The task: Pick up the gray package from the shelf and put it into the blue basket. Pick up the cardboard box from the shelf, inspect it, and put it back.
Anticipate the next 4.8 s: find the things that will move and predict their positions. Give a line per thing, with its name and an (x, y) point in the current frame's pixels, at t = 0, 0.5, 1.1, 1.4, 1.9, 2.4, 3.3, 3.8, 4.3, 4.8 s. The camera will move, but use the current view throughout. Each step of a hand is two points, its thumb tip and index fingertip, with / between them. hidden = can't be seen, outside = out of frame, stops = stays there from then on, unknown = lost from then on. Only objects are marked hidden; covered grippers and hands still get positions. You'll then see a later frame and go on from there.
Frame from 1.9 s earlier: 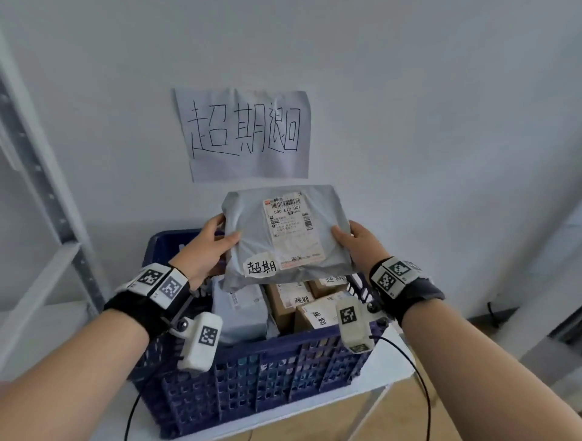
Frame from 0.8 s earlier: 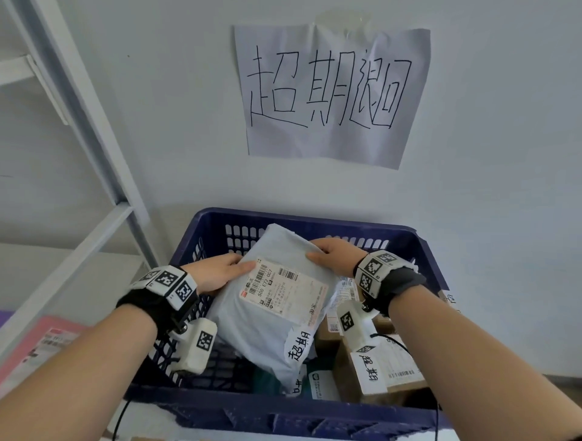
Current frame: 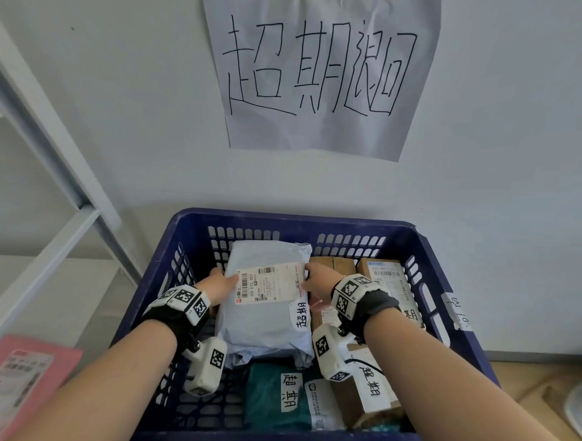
gray plastic package: (266, 301) (270, 302) (271, 303) (267, 305) (240, 318) (240, 318) (240, 318) hidden hidden hidden
left hand: (236, 275)/(222, 277) (248, 293)/(250, 284) (250, 290)/(249, 287) (251, 273)/(240, 254) (255, 256)/(243, 210) outside/(54, 405) unknown
right hand: (301, 288)/(300, 279) (306, 290)/(303, 277) (309, 287)/(308, 269) (308, 277)/(313, 252) (274, 249)/(293, 206) outside/(171, 353) unknown

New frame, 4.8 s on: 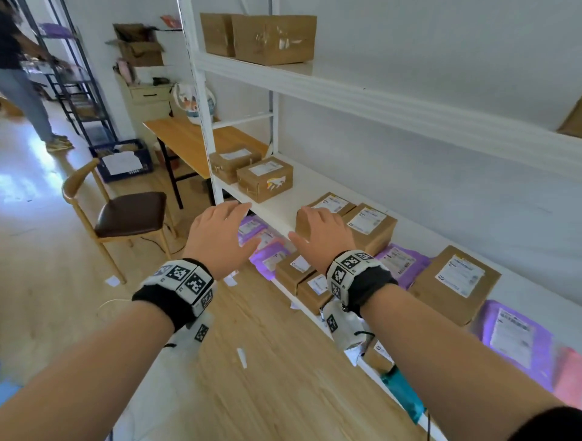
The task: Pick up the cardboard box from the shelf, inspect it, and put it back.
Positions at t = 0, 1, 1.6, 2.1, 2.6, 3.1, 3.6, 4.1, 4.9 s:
small cardboard box with label: (327, 207) (327, 207) (327, 207) (327, 207) (322, 212) (317, 209) (318, 171) (316, 156) (317, 163)
left hand: (257, 236)/(246, 203) (275, 180)/(280, 160) (308, 186)/(314, 171) (316, 211)/(327, 194) (310, 215)/(326, 198) (302, 210)/(315, 192) (301, 183)/(313, 151) (298, 168)/(309, 132) (300, 162)/(311, 142)
right hand: (292, 229)/(303, 206) (302, 182)/(319, 175) (324, 192)/(343, 192) (325, 201)/(343, 200) (323, 202)/(341, 203) (315, 209)/(337, 209) (315, 179)/(338, 171) (312, 165)/(338, 153) (322, 174)/(340, 156)

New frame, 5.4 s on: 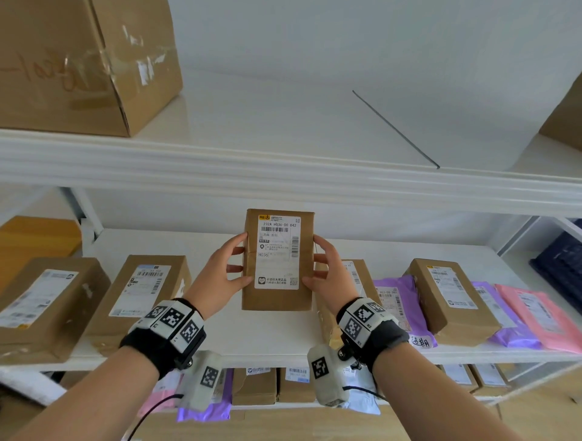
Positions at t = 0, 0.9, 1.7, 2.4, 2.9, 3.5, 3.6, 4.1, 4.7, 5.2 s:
small cardboard box with label: (278, 259) (269, 270) (251, 286) (239, 299) stops
left hand: (252, 276)/(246, 233) (247, 284)/(240, 241) (238, 311)/(225, 263) (229, 319)/(217, 276) (229, 319)/(217, 277) (228, 319)/(217, 279) (228, 319)/(217, 277) (234, 292)/(227, 260) (271, 274)/(270, 241) (343, 282)/(336, 246)
right hand: (306, 278)/(311, 238) (297, 285)/(300, 245) (268, 304)/(279, 263) (248, 318)/(265, 280) (248, 320)/(264, 281) (247, 322)/(264, 283) (247, 322)/(265, 283) (258, 294)/(269, 272) (297, 277)/(307, 248) (380, 279)/(383, 248)

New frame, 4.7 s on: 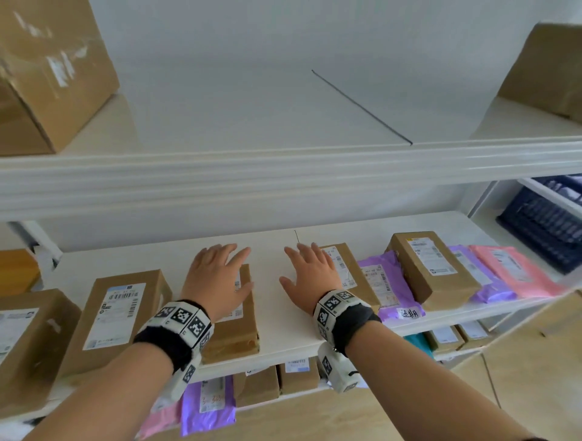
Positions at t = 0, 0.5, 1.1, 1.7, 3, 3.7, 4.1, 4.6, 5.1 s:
taller cardboard box with label: (347, 275) (347, 275) (347, 275) (342, 284) (372, 267) (365, 266) (351, 264) (344, 268) (331, 283)
left hand: (255, 275)/(248, 241) (329, 272)/(317, 236) (349, 288)/(331, 253) (334, 294)/(308, 265) (367, 304)/(331, 241) (361, 302)/(323, 241) (342, 296)/(313, 244) (332, 295)/(304, 250) (318, 299)/(293, 264)
right hand: (281, 274)/(287, 242) (365, 263)/(364, 231) (387, 271)/(385, 241) (356, 282)/(358, 259) (394, 293)/(398, 239) (385, 291)/(389, 236) (376, 285)/(380, 234) (369, 288)/(374, 243) (352, 295)/(355, 260)

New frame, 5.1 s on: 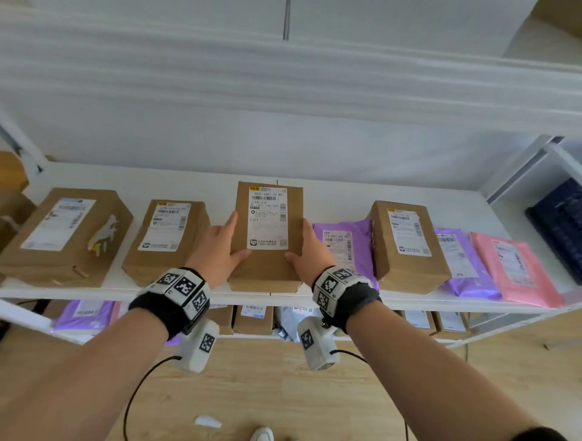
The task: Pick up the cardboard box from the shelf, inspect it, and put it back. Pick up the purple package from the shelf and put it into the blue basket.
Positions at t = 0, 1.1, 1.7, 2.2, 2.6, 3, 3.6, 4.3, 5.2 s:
purple package with handwritten sticker: (346, 250) (346, 250) (346, 250) (346, 250) (346, 250) (346, 250) (343, 252) (344, 241) (383, 207)
left hand: (249, 248)/(233, 208) (242, 246)/(231, 220) (283, 220)/(278, 191) (344, 220)/(337, 185) (357, 232)/(345, 198) (347, 245)/(333, 216) (329, 263)/(319, 235) (324, 248)/(321, 211) (349, 199)/(349, 186)
right hand: (286, 252)/(305, 217) (276, 250)/(292, 224) (308, 225)/(317, 202) (369, 218)/(382, 185) (376, 227)/(385, 192) (352, 246)/(359, 218) (343, 256)/(357, 241) (363, 246)/(373, 227) (407, 210)/(404, 202)

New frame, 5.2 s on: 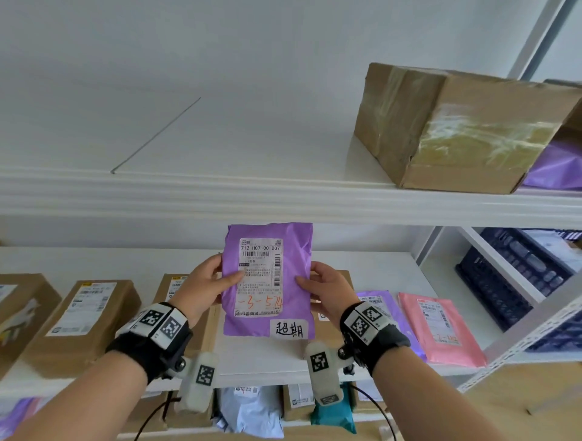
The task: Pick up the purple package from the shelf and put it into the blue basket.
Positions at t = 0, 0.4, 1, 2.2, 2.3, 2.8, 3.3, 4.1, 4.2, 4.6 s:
purple package with handwritten sticker: (267, 280) (268, 279) (267, 277) (556, 408) outside outside outside outside outside outside
left hand: (242, 274)/(243, 262) (246, 272)/(243, 255) (247, 271)/(238, 249) (504, 392)/(511, 327) (566, 426)/(572, 352) outside outside outside outside outside
right hand: (296, 281)/(294, 273) (296, 281)/(299, 264) (305, 280)/(293, 252) outside outside outside outside outside outside outside

